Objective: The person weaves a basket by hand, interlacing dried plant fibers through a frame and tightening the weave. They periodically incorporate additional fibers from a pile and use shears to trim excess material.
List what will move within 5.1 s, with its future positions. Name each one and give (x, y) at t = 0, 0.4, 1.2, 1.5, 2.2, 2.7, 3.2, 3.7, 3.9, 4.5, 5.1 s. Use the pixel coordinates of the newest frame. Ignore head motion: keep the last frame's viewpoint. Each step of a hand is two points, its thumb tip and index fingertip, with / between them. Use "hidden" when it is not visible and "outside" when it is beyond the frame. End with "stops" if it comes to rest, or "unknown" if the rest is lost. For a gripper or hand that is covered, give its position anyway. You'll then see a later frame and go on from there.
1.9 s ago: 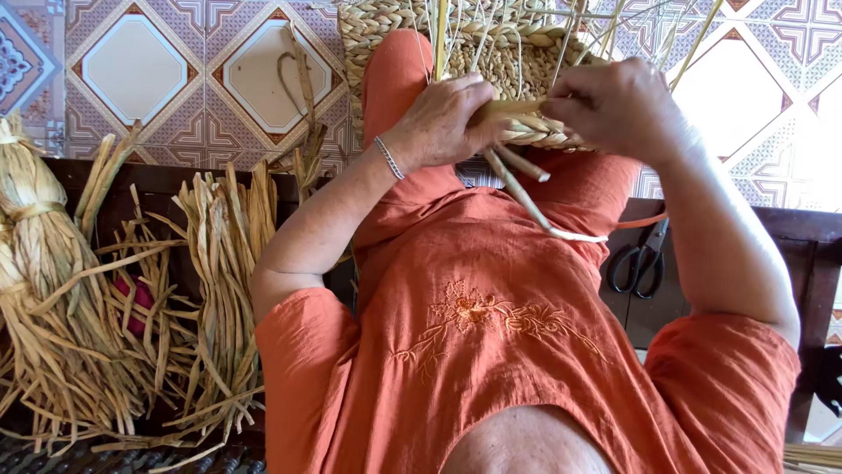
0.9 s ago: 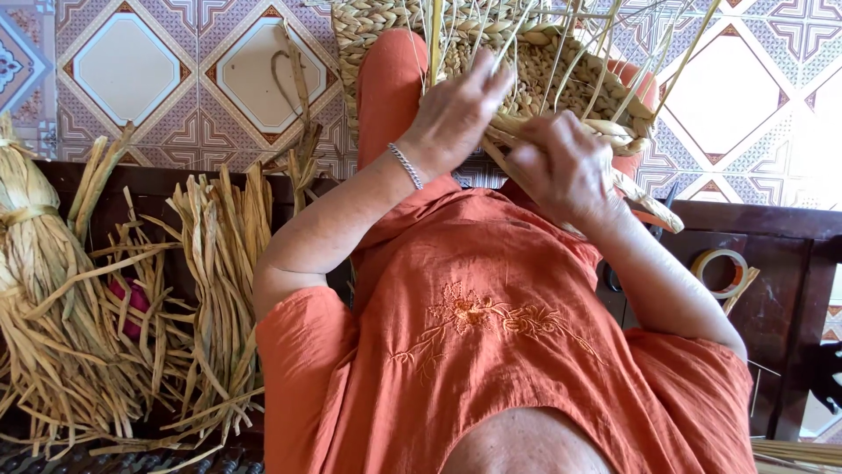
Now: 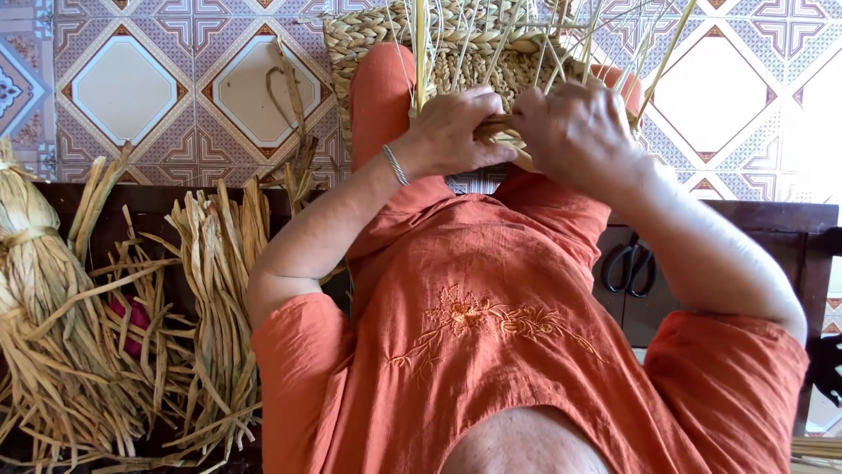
left hand: (514, 152)/(488, 128) (496, 126)/(491, 120) (501, 120)/(501, 99) (496, 108)/(490, 109) (507, 105)/(511, 93) (495, 98)/(499, 77) (505, 117)/(513, 118) (519, 114)/(503, 120) (527, 112)/(498, 125) (522, 99)/(509, 103) (512, 94)/(502, 71)
right hand: (518, 119)/(538, 112) (512, 123)/(551, 113) (527, 114)/(547, 128) (537, 132)/(550, 150) (577, 111)/(591, 115) (532, 121)/(540, 116) (548, 90)/(541, 87) (581, 108)/(577, 99) (579, 116)/(571, 105) (643, 116)/(621, 148) (651, 157)/(634, 166)

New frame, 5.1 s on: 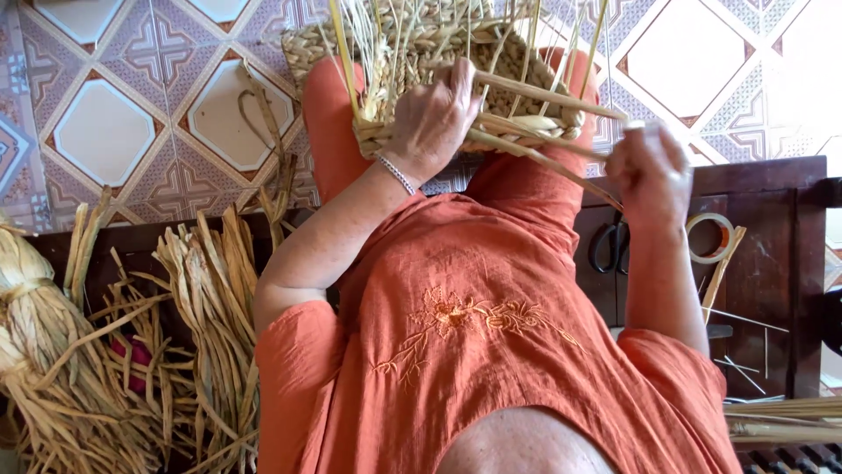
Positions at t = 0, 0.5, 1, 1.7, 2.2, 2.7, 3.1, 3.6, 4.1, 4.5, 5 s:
woven basket with yellow frame: (471, 72) (462, 75) (461, 75) (460, 77) (455, 77) (455, 77) (451, 76) (458, 78) (456, 90) (434, 90) (442, 88)
long dried fiber strand: hidden hidden hidden hidden hidden hidden hidden hidden hidden (240, 218) (266, 218)
left hand: (477, 89)/(463, 67) (473, 94)/(473, 99) (471, 113)/(493, 112) (479, 116)/(490, 81) (480, 105)/(482, 84) (479, 139)/(493, 101) (479, 112)/(475, 124) (503, 90)/(487, 77) (429, 82)/(427, 81) (265, 237)/(234, 230) (260, 229)/(253, 224)
right hand: (625, 134)/(609, 145) (569, 175)/(569, 170) (567, 140)/(578, 127) (504, 114)/(504, 102) (513, 116)/(504, 113) (488, 135)/(486, 138) (502, 120)/(525, 113) (511, 130)/(537, 138) (486, 141)/(487, 126) (504, 144)/(496, 123) (493, 139)/(493, 124)

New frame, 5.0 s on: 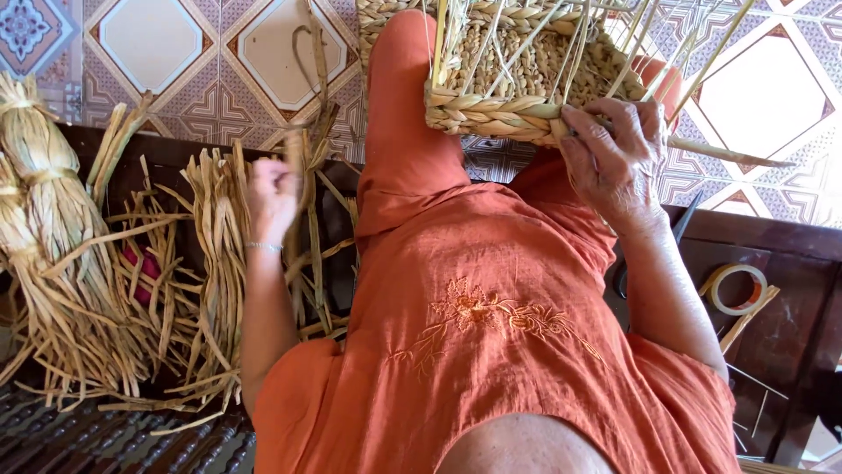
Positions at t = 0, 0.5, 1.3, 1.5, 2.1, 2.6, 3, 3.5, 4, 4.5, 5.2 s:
woven basket with yellow frame: (537, 66) (530, 23) (530, 23) (530, 23) (533, 3) (532, 3) (527, 0) (521, 5) (518, 11) outside (518, 2)
long dried fiber strand: (296, 165) (532, 145) (519, 133) (514, 140) (775, 206) (703, 179) (730, 146) (707, 201) (736, 188) (759, 182) (634, 177)
left hand: (288, 174)/(282, 168) (494, 163)/(502, 139) (559, 106)/(575, 101) (568, 105)/(561, 97) (515, 63)/(518, 59) (538, 80)/(534, 74) (523, 89)/(534, 61) (542, 51)/(557, 11) (514, 65)/(522, 68) (538, 74)/(553, 72) (552, 68)/(546, 58)
right hand: (564, 132)/(569, 116) (565, 154)/(569, 123) (603, 103)/(600, 86) (588, 91)/(584, 78) (761, 93)/(763, 73) (592, 62)/(609, 71) (549, 70)/(569, 71) (528, 130)/(568, 88) (584, 84)/(599, 75) (593, 36)/(600, 29) (605, 64)/(620, 58)

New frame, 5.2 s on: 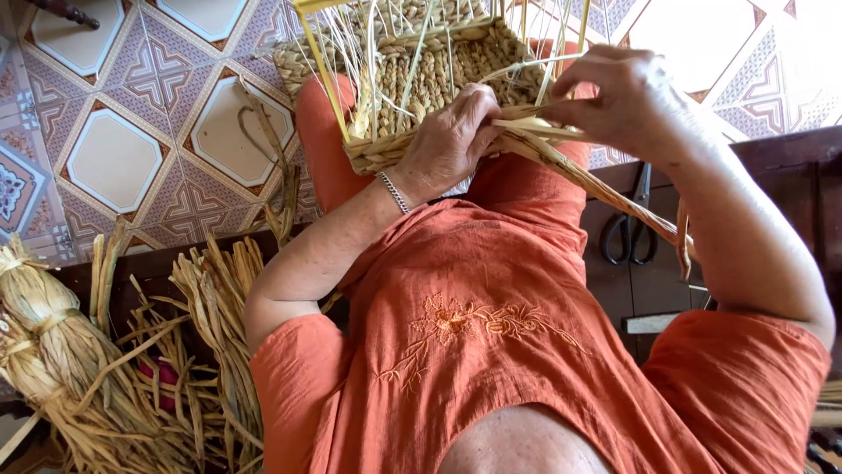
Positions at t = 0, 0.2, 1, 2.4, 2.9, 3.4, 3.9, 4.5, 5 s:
long dried fiber strand: (605, 195) (606, 195) (584, 199) (756, 158) (784, 156) (587, 111) (546, 130) (558, 114) (584, 85)
left hand: (499, 119)/(491, 111) (497, 124)/(495, 108) (499, 108)/(505, 99) (522, 109)/(519, 111) (546, 148)/(514, 131) (521, 141)/(528, 103) (520, 84)/(527, 56) (521, 88)/(516, 85) (561, 111)/(559, 98)
right hand: (544, 107)/(556, 97) (580, 80)/(603, 52) (533, 125)/(561, 131) (579, 131)/(596, 131) (572, 109)/(580, 103) (532, 142)/(548, 111) (543, 131)/(568, 140) (585, 96)/(579, 101) (584, 87)/(608, 81)

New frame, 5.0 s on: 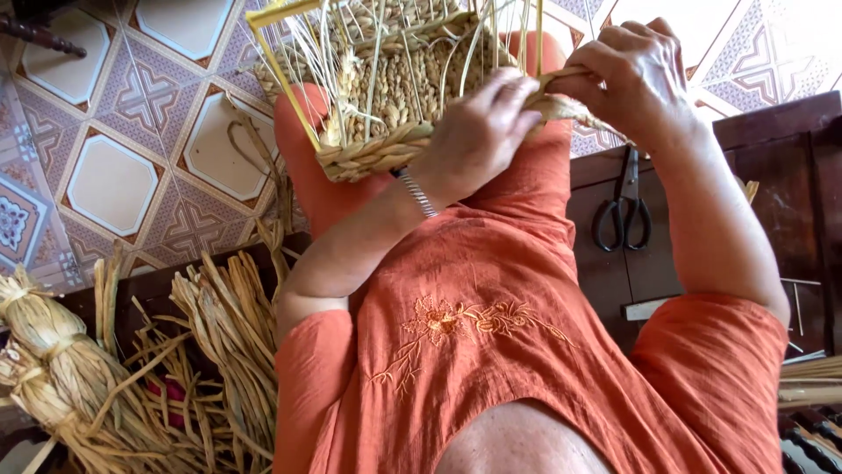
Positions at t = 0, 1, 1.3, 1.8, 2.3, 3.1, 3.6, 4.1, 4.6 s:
woven basket with yellow frame: (418, 86) (408, 95) (409, 95) (411, 99) (411, 96) (409, 86) (402, 85) stops
long dried fiber strand: (559, 82) (538, 63) (539, 53) (549, 38) (555, 25) (467, 218) (433, 209) (490, 219) (515, 254)
left hand: (537, 109)/(534, 96) (516, 103)/(515, 105) (542, 84)/(512, 98) (532, 82)/(522, 83) (537, 95)/(517, 57) (544, 99)/(533, 94) (509, 97)/(516, 93) (516, 122)/(522, 109) (500, 133)/(523, 110)
right hand: (561, 82)/(584, 75) (548, 79)/(538, 48) (575, 63)/(552, 68) (598, 61)/(581, 82) (604, 60)/(586, 71) (554, 135)/(564, 113) (538, 96)/(538, 92) (540, 87)/(543, 84) (520, 85)/(516, 63)

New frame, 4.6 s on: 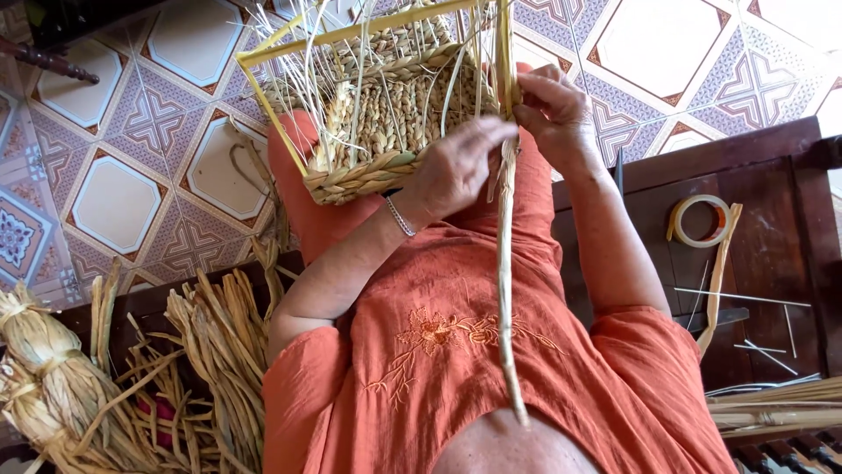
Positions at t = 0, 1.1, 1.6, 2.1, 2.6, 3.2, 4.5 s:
long dried fiber strand: (505, 270) (476, 254) (494, 258) (481, 260) (474, 267) (313, 221) (437, 191)
left hand: (491, 153)/(514, 132) (498, 135)/(511, 118) (445, 218)/(463, 221) (469, 159)/(466, 115) (493, 128)/(491, 117) (445, 157)/(464, 167) (493, 174)/(480, 167)
right hand: (512, 108)/(508, 87) (520, 96)/(525, 85) (525, 93)/(541, 70) (498, 133)/(509, 111) (502, 127)/(503, 126) (510, 128)/(514, 119) (506, 115)/(508, 115)

